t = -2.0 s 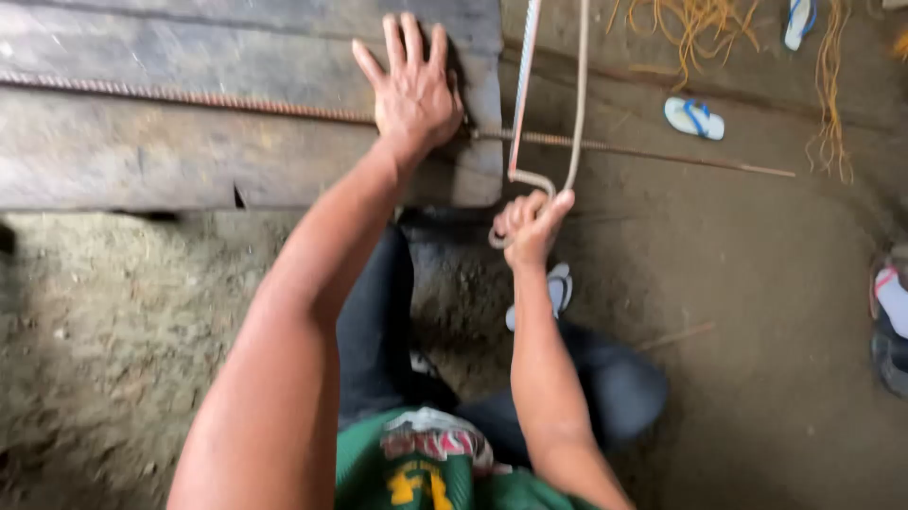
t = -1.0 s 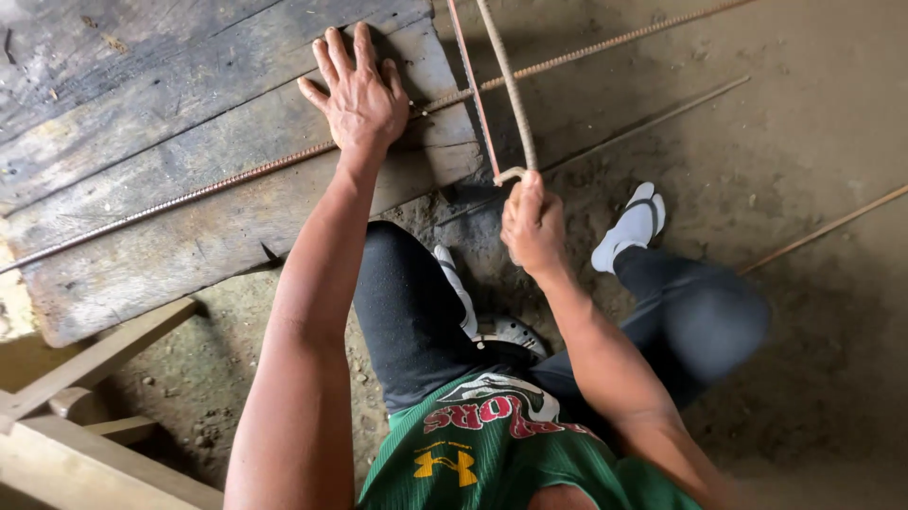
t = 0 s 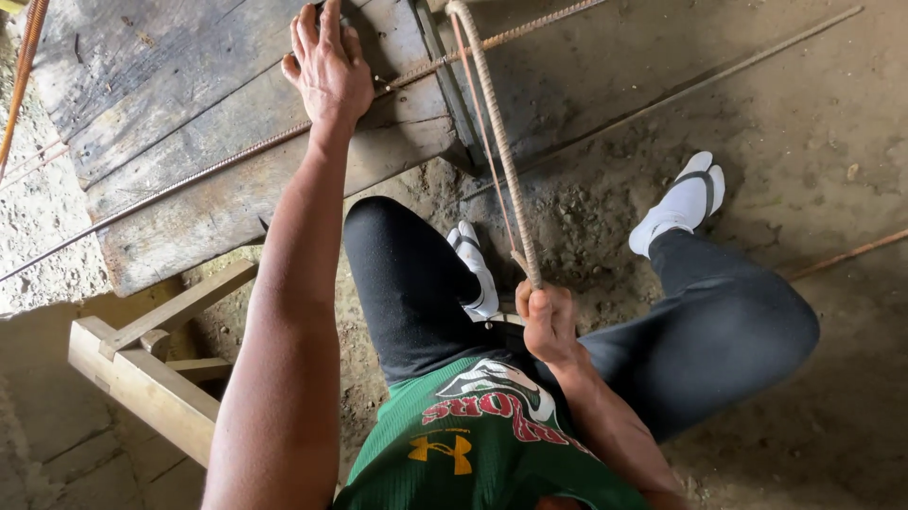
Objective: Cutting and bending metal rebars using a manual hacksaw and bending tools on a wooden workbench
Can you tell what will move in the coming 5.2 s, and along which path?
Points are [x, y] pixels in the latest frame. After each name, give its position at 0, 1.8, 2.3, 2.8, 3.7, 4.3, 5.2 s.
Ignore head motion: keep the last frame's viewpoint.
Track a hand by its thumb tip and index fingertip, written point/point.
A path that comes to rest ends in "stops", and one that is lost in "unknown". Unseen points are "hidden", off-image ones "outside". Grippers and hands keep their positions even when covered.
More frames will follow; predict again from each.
hacksaw with bent rebar frame: [497, 156] [523, 116] [510, 81] [496, 62] [483, 36] [482, 29] [512, 66]
long rusty rebar: [234, 160] [274, 145] [271, 144] [272, 144] [272, 142] [269, 144] [253, 143]
left hand: [345, 39]/[338, 0] [360, 51]/[363, 40] [358, 38]/[348, 16] unknown
right hand: [537, 295]/[534, 321] [552, 227]/[551, 240] [539, 177]/[541, 193] [518, 141]/[515, 169] [533, 155]/[529, 190] [547, 165]/[533, 184] [562, 195]/[544, 212]

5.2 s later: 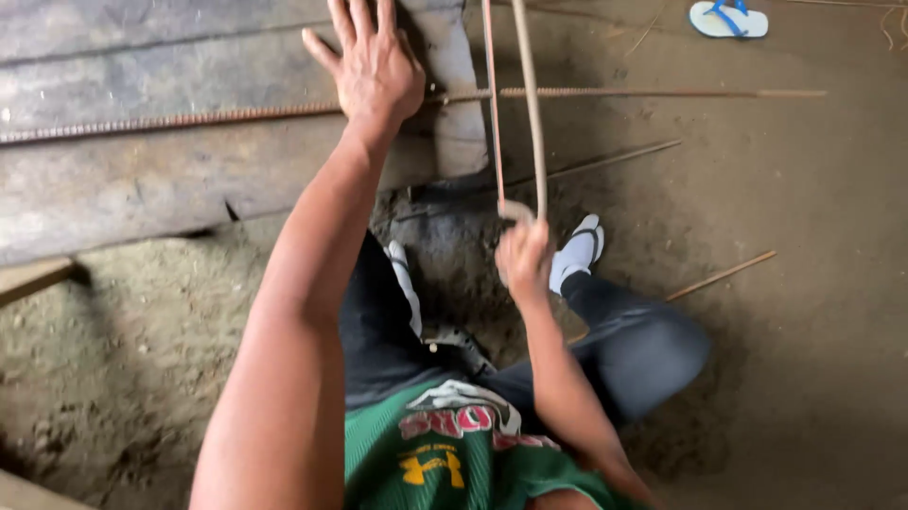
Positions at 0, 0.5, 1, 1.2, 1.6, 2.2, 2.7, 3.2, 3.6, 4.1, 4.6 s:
hacksaw with bent rebar frame: [516, 120] [506, 96] [515, 87] [515, 99] [514, 85] [512, 77] [521, 125] [536, 206] [517, 96] [517, 75] [522, 123]
right hand: [539, 237]/[519, 249] [537, 195]/[518, 219] [544, 179]/[521, 205] [541, 208]/[517, 225] [539, 175]/[521, 208] [544, 189]/[522, 210] [548, 230]/[529, 255] [565, 308]/[552, 325] [535, 212]/[520, 237] [537, 173]/[515, 203] [548, 234]/[524, 257]

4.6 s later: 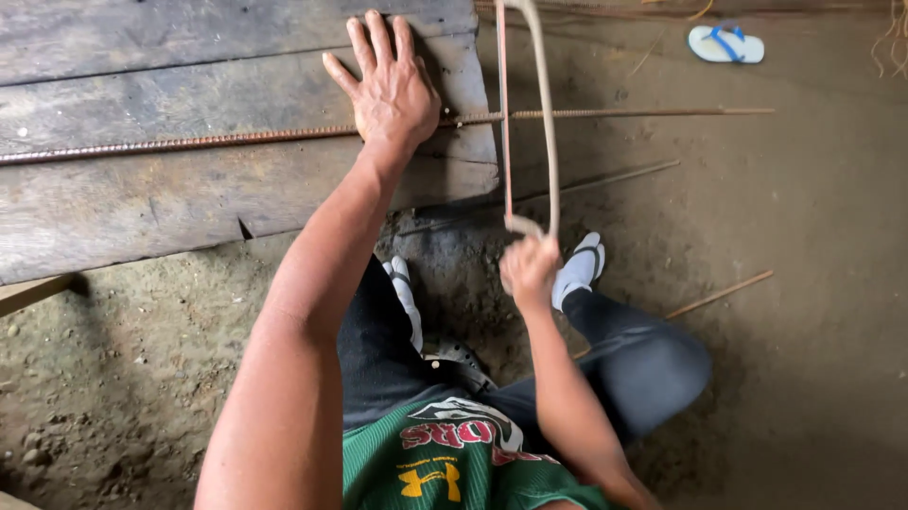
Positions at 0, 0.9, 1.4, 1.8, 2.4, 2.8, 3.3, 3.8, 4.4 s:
hacksaw with bent rebar frame: [529, 135] [524, 107] outside outside outside stops
long rusty rebar: [253, 137] [236, 124] [186, 133] [225, 130] [251, 129] [273, 130] [188, 152] [165, 176] [31, 230]
short rusty rebar piece: [641, 112] [641, 112] [641, 112] [641, 112] [611, 135] [624, 150] [737, 197] [656, 249] [579, 191]
left hand: [412, 69]/[396, 15] [408, 65]/[392, 18] [414, 77]/[391, 24] [414, 77]/[406, 14] [405, 66]/[416, 14] [427, 46]/[415, 37] [458, 117]/[402, 123] [460, 134]/[418, 126] [444, 137]/[381, 131]
right hand: [554, 245]/[529, 267] [548, 220]/[521, 245] [541, 53]/[558, 82] [491, 18]/[504, 37] [574, 136]/[574, 129] [604, 151]/[615, 151] [707, 180]/[720, 184] [637, 230]/[642, 228] [576, 192]/[575, 188]

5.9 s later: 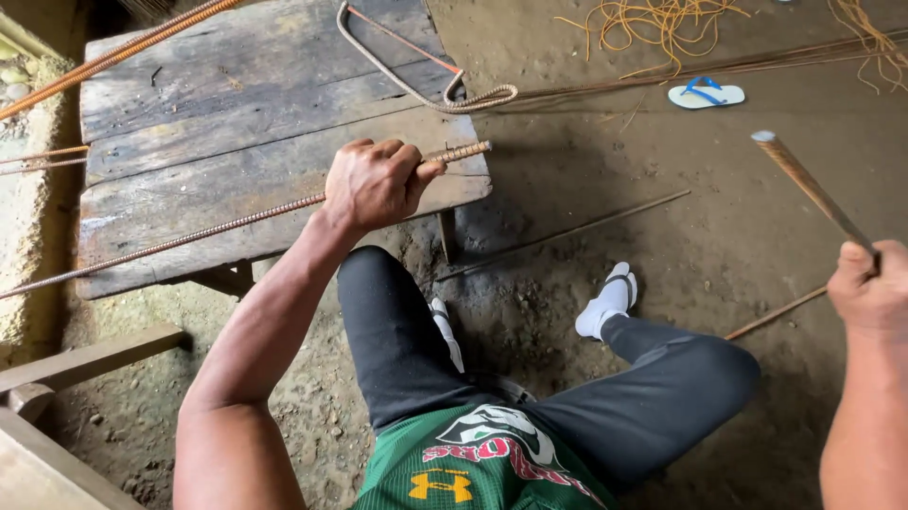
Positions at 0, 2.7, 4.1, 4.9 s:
long rusty rebar: [248, 220] [316, 187] stops
short rusty rebar piece: [858, 244] [762, 339] stops
short dark gray rebar: [567, 232] [567, 232] [601, 221] [568, 240]
left hand: [438, 164]/[401, 174] [482, 267]/[475, 264] [505, 265]/[499, 264] [465, 268]/[446, 274]
right hand: [852, 243]/[867, 266] [605, 213]/[626, 237] [553, 243]/[555, 254] [713, 181]/[737, 190]

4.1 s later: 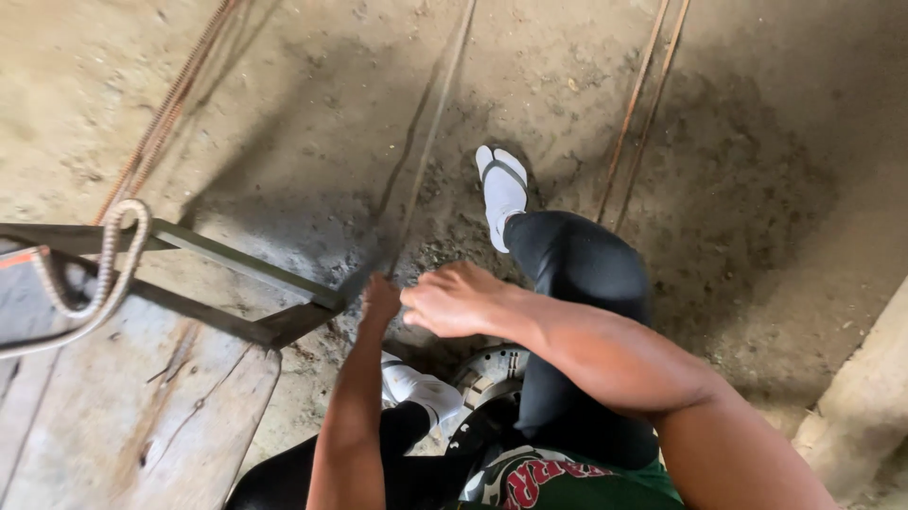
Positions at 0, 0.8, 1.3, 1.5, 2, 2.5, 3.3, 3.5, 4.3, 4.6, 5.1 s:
short dark gray rebar: [430, 142] [418, 334] [352, 410] [269, 485] outside outside outside outside outside outside outside
left hand: [391, 282]/[386, 282] [354, 483]/[345, 498] outside outside outside outside outside outside outside outside outside
right hand: [410, 320]/[424, 314] [510, 133]/[547, 94] [455, 279]/[417, 260] [375, 363]/[349, 354] outside/[265, 499] outside outside/[270, 491] outside outside outside outside

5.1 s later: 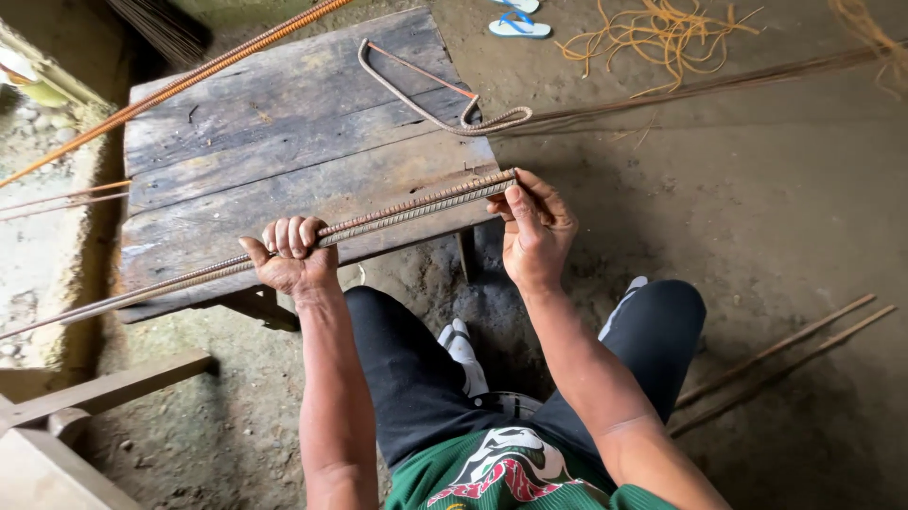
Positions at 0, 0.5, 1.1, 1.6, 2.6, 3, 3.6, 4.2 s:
long rusty rebar: [270, 251] [285, 251] [284, 253] [286, 252] [293, 248] [288, 252] stops
short dark gray rebar: [284, 256] [302, 253] [300, 258] [301, 256] [307, 254] [303, 257] stops
right hand: [510, 191]/[517, 174] [499, 203]/[512, 187] [499, 203]/[513, 191] [499, 198]/[517, 184] [519, 204]/[532, 182] stops

